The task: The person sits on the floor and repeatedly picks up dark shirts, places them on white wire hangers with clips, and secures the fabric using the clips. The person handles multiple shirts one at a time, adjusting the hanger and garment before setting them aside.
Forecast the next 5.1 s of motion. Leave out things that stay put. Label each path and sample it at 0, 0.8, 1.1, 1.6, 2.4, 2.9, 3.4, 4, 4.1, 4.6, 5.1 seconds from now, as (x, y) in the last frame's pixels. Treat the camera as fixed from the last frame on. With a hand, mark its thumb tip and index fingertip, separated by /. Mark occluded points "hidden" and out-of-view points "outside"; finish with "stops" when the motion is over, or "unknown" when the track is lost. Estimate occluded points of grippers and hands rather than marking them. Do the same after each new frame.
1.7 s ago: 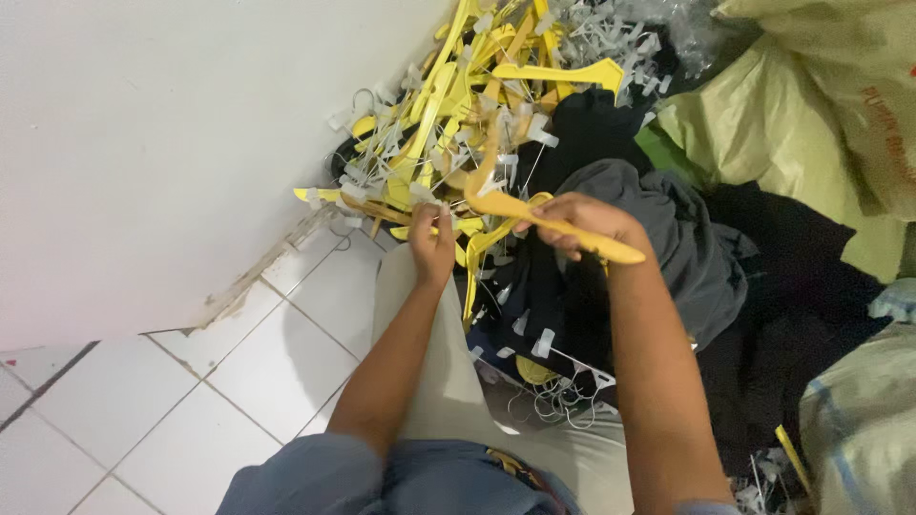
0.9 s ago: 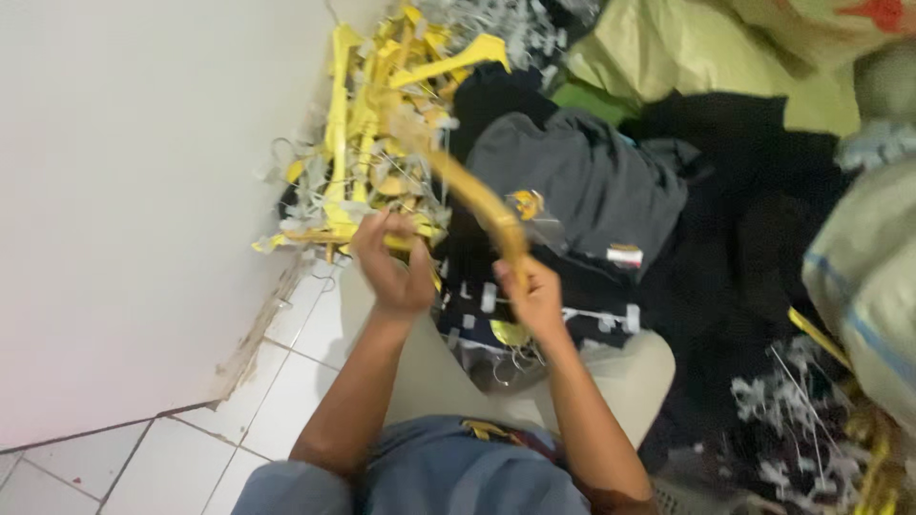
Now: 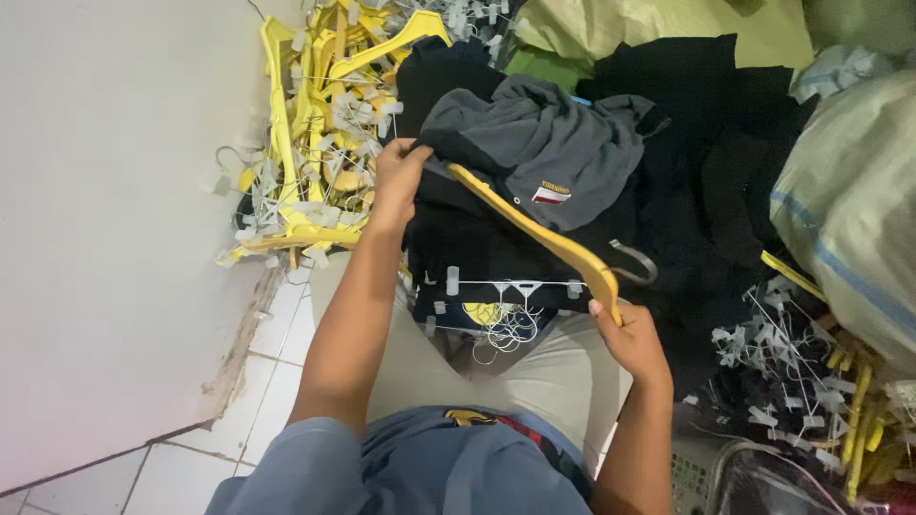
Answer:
orange-yellow shirt hanger: (575, 253) (488, 254) (513, 243) (517, 241) (544, 238) (537, 232) (525, 248) (514, 256) stops
gray polo shirt with flag patch: (541, 147) (520, 150) (520, 150) (510, 160) (529, 164) (530, 158) (525, 160) (520, 165) (512, 166) (521, 159) (512, 164)
left hand: (429, 146)/(425, 143) (456, 232)/(460, 230) (472, 268)/(468, 237) (467, 257)/(467, 231) (506, 249)/(497, 232) (540, 247)/(542, 209) (466, 229)/(461, 212) (511, 254)/(508, 230) (512, 256)/(512, 238) (505, 228)/(509, 231) (501, 227)/(503, 226)
right hand: (593, 303)/(600, 326) (504, 264)/(522, 243) (522, 232)/(603, 217) (573, 238)/(576, 235) (636, 238)/(646, 229) (556, 265)/(566, 248) (576, 254)/(598, 246) (538, 253)/(553, 249) (528, 264)/(538, 258) (525, 230)/(526, 233) (513, 237)/(512, 239)

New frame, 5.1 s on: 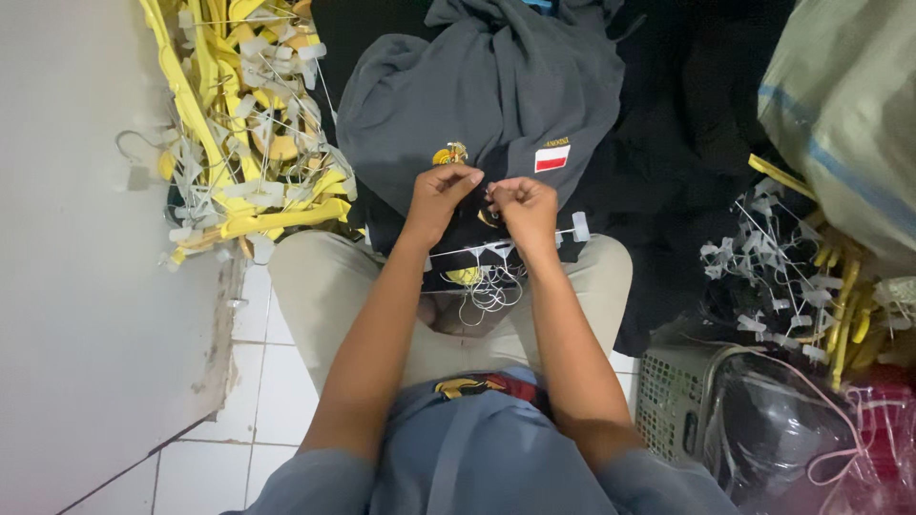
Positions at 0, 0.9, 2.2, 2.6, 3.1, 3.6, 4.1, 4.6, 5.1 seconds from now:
right hand: (493, 186)/(492, 189) (498, 183)/(492, 175) (498, 179)/(508, 176) (497, 180)/(506, 173) (495, 180)/(505, 179) (497, 183)/(507, 185) (492, 184)/(502, 178) (496, 183)/(505, 184) (495, 185)/(503, 185)

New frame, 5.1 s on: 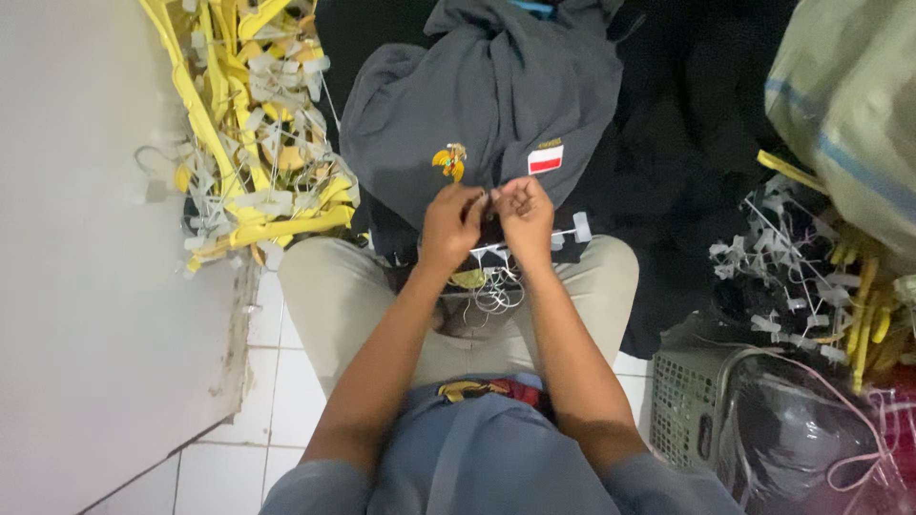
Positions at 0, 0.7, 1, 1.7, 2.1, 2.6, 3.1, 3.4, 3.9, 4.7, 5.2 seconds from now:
orange-yellow shirt hanger: (493, 206) (493, 206) (519, 183) (502, 241) (519, 236) (509, 267) (519, 268) stops
gray polo shirt with flag patch: (479, 100) (488, 99) (495, 98) (502, 121) (482, 124) (478, 131) (473, 114) (454, 117) stops
black shorts with silver button: hidden hidden hidden hidden hidden (744, 53) (744, 53) (744, 53) (742, 37) (553, 157) (533, 180)
left hand: (482, 199)/(479, 192) (471, 251)/(447, 185) (449, 205)/(448, 175) (473, 220)/(453, 176) (439, 247)/(433, 202) (431, 266)/(418, 219) (579, 149)/(574, 114) (564, 158)/(558, 128) (564, 163)/(557, 133) (517, 151)/(515, 141) (481, 143)/(493, 140)
right hand: (494, 189)/(503, 190) (573, 167)/(563, 177) (580, 165)/(575, 159) (464, 298)/(459, 318) (523, 286)/(522, 295) (506, 327)/(519, 332) (666, 184)/(667, 178) (660, 157)/(676, 143) (697, 67)/(694, 87) (460, 293)/(501, 290) (567, 299)/(575, 288)

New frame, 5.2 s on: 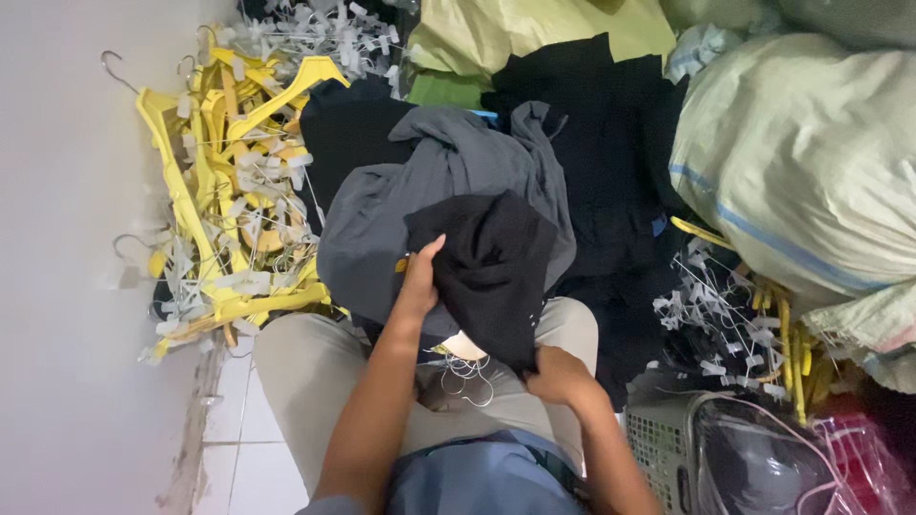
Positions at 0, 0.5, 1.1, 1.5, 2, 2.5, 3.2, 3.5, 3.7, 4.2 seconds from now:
black shorts with silver button: (490, 272) (500, 257) (469, 255) (445, 259) (448, 267) (447, 135) (454, 210) (459, 216) (471, 215) (479, 213)
left hand: (441, 240)/(452, 235) (415, 205)/(426, 179) (412, 290)/(396, 268) (396, 264)/(317, 247) (371, 300)/(360, 269) (321, 102)/(304, 66) (351, 274)/(336, 248) (222, 348)/(200, 344) (257, 346)/(253, 335) (262, 305)/(226, 304)
right hand: (528, 375)/(535, 363) (497, 330)/(511, 317) (519, 289)/(528, 256) (536, 278)/(538, 275) (552, 303)/(545, 267) (575, 135)/(578, 103) (547, 264)/(549, 250) (554, 273)/(561, 262) (562, 265)/(566, 258) (565, 255)/(567, 251)

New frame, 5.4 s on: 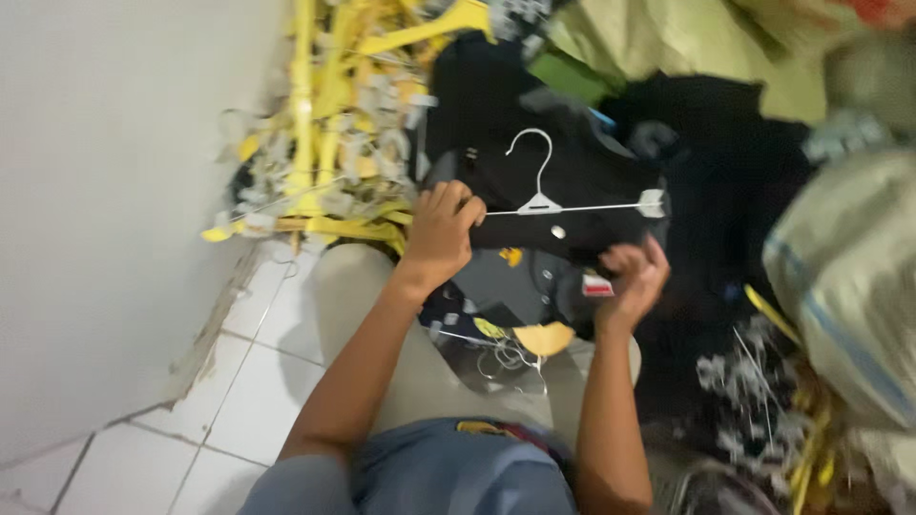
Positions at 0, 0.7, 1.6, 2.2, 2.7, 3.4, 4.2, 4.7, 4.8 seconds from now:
orange-yellow shirt hanger: (544, 339) (544, 339) (544, 339) (544, 339) (544, 339) (544, 339) (544, 339) (521, 323) (520, 327)
gray polo shirt with flag patch: (522, 279) (522, 279) (522, 279) (522, 279) (522, 279) (522, 279) (522, 279) (507, 275) (504, 280)
black shorts with silver button: (551, 179) (551, 179) (551, 179) (551, 179) (539, 190) (533, 195) (536, 189) (525, 191) (520, 194)
white wire clip hanger: (540, 206) (555, 233) (546, 241) (583, 247) (556, 255) (539, 240) (530, 234) (517, 240) (514, 245)
stack of dark garments on hangers: (465, 318) (465, 318) (465, 318) (465, 318) (465, 318) (465, 318) (465, 318) (450, 317) (446, 323)
left hand: (465, 226)/(475, 220) (481, 200)/(480, 176) (488, 227)/(489, 230) (509, 246)/(511, 262) (463, 222)/(444, 248) (462, 232)/(455, 247) (413, 263)/(414, 282) (437, 254)/(447, 262) (437, 253)/(447, 262)
right hand: (644, 266)/(648, 244) (636, 259)/(631, 257) (619, 260)/(636, 243) (511, 263)/(495, 291) (494, 262)/(488, 292) (479, 246)/(473, 272) (626, 303)/(613, 294) (569, 293)/(549, 284) (569, 289)/(547, 281)

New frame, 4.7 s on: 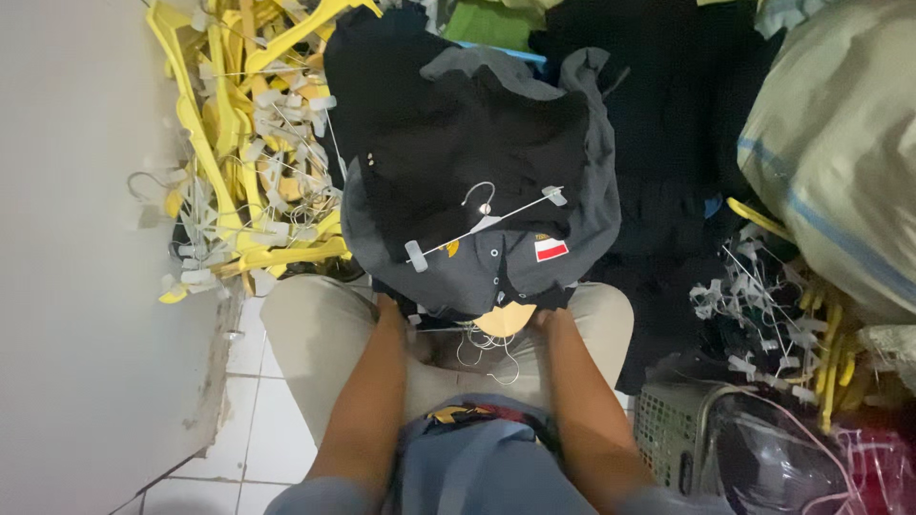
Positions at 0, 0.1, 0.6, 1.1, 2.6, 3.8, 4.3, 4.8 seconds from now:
orange-yellow shirt hanger: (504, 319) (504, 323) (514, 317) (507, 310) (514, 277) (489, 270) (485, 259) (493, 308)
gray polo shirt with flag patch: (484, 265) (483, 267) (487, 245) (486, 251) (484, 237) (470, 172) (478, 169) (477, 286)
black shorts with silver button: (479, 169) (476, 173) (474, 165) (476, 155) (476, 123) (472, 138) (476, 132) (472, 141)
white wire clip hanger: (487, 223) (485, 229) (488, 220) (484, 205) (488, 171) (477, 199) (478, 191) (483, 204)
stack of dark garments on hangers: (441, 320) (439, 326) (440, 320) (434, 308) (444, 279) (441, 286) (439, 280) (444, 301)
left hand: (407, 263)/(421, 267) (407, 262)/(421, 266) (404, 282)/(414, 283) (397, 280)/(400, 278) (372, 255)/(372, 258) (451, 216)/(434, 174) (455, 210)/(438, 168) (453, 217)/(442, 179)
right hand: (555, 263)/(533, 258) (555, 258)/(531, 254) (562, 276)/(534, 275) (543, 273)/(543, 262) (581, 260)/(576, 259) (462, 214)/(489, 170) (466, 206)/(493, 165) (479, 217)/(506, 195)

